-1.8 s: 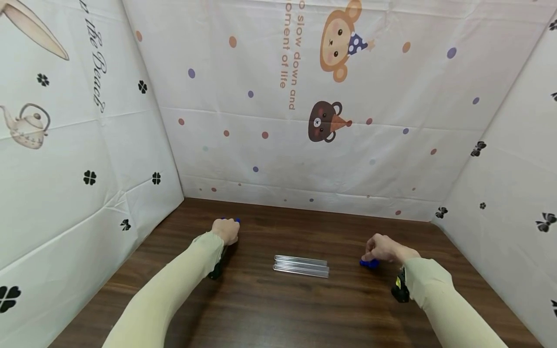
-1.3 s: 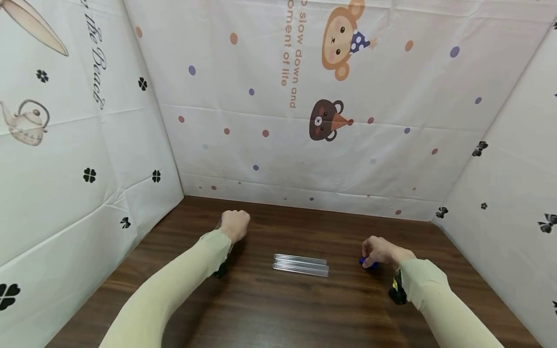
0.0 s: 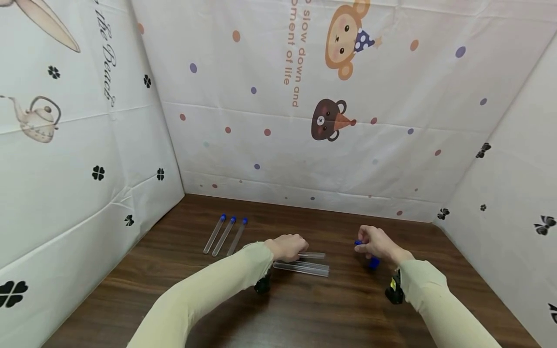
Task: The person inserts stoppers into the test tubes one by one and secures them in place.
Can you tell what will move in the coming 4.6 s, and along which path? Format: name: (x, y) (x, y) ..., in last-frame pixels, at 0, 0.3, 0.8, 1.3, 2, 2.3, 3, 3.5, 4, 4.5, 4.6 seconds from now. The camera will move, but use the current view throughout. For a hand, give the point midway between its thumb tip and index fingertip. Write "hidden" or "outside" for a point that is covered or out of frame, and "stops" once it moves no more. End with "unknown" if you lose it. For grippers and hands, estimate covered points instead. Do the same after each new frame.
clear test tube: (301, 255) (300, 243) (303, 233) (305, 227) stops
blue stopper: (358, 243) (354, 238) (341, 229) (329, 228) (327, 229) stops
left hand: (303, 259) (303, 247) (304, 236) stops
right hand: (361, 248) (355, 243) (343, 232) (333, 232) (332, 233) (331, 231) stops

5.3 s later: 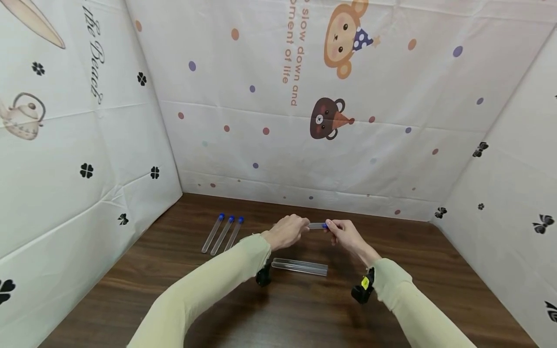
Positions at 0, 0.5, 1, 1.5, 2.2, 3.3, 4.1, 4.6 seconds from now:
clear test tube: (305, 226) (301, 227) (287, 223) (268, 229) (255, 233) (241, 235) (234, 243) hidden
blue stopper: (325, 225) (323, 226) (305, 216) (286, 209) (268, 211) (253, 214) (246, 218) hidden
left hand: (309, 232) (302, 234) (291, 226) (277, 224) (262, 229) (246, 230) (241, 232) (238, 233)
right hand: (328, 228) (328, 228) (337, 228) (346, 230) (349, 233) stops

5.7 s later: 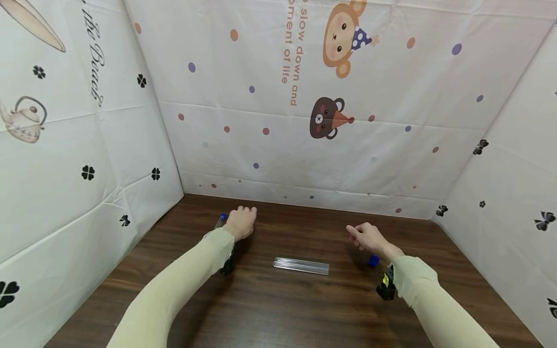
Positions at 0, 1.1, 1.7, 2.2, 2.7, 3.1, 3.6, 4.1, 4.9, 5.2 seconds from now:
clear test tube: (302, 263) (302, 263) (303, 262) (304, 261) (305, 260) (304, 255) (305, 243) (307, 227) (305, 224) (304, 223)
blue stopper: (372, 263) (372, 263) (370, 264) (368, 265) hidden hidden hidden (351, 215) (342, 217) (337, 220)
left hand: (253, 220) (300, 259) (303, 265) (305, 264) (306, 264) (305, 259) (303, 245) (308, 231) (309, 224) (309, 223)
right hand: (353, 237) (366, 248) (375, 264) (370, 265) (366, 267) (366, 260) (360, 242) (353, 219) (346, 221) (342, 223)

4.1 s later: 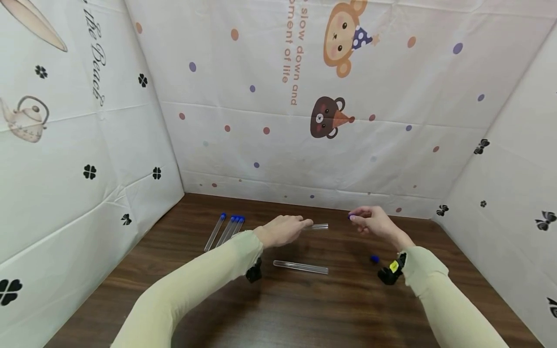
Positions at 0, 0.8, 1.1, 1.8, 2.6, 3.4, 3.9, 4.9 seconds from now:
blue stopper: (352, 215) (343, 217) (338, 219) (333, 222) stops
right hand: (354, 218) (347, 220) (342, 222) (338, 225) stops

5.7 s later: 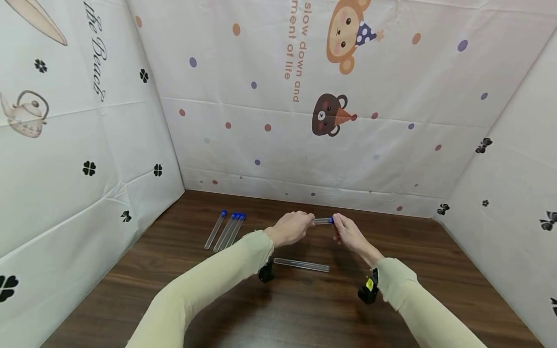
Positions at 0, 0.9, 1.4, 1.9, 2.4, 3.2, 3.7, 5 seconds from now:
clear test tube: (309, 221) (312, 221) (307, 220) (288, 225) (270, 224) (254, 229) (245, 232) (238, 238)
blue stopper: (331, 220) (332, 217) (324, 213) (304, 207) (283, 204) (264, 207) (256, 210) hidden
left hand: (313, 227) (318, 226) (308, 224) (292, 222) (275, 222) (258, 225) (250, 226) (243, 228)
right hand: (337, 224) (338, 220) (338, 218) (341, 221) (350, 226) (357, 235) (363, 237) (374, 255)

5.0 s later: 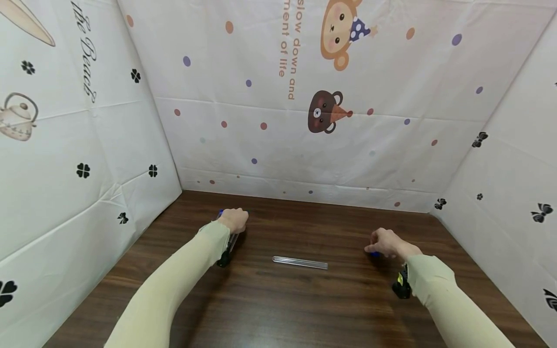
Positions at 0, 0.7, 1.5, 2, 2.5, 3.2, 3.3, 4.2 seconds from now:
clear test tube: (235, 237) (237, 233) (240, 225) stops
clear test tube: (300, 262) (300, 262) (301, 261) (300, 234) (295, 218) (295, 215) (296, 215) (303, 218)
blue stopper: (375, 254) (373, 250) (368, 239) (356, 230) (344, 222) (333, 216) (331, 215) (326, 218)
left hand: (242, 227) (284, 232) (301, 265) (300, 240) (297, 221) (297, 216) (298, 217) (305, 219)
right hand: (373, 252) (377, 255) (370, 244) (356, 234) (346, 227) (337, 219) (336, 219) (331, 221)

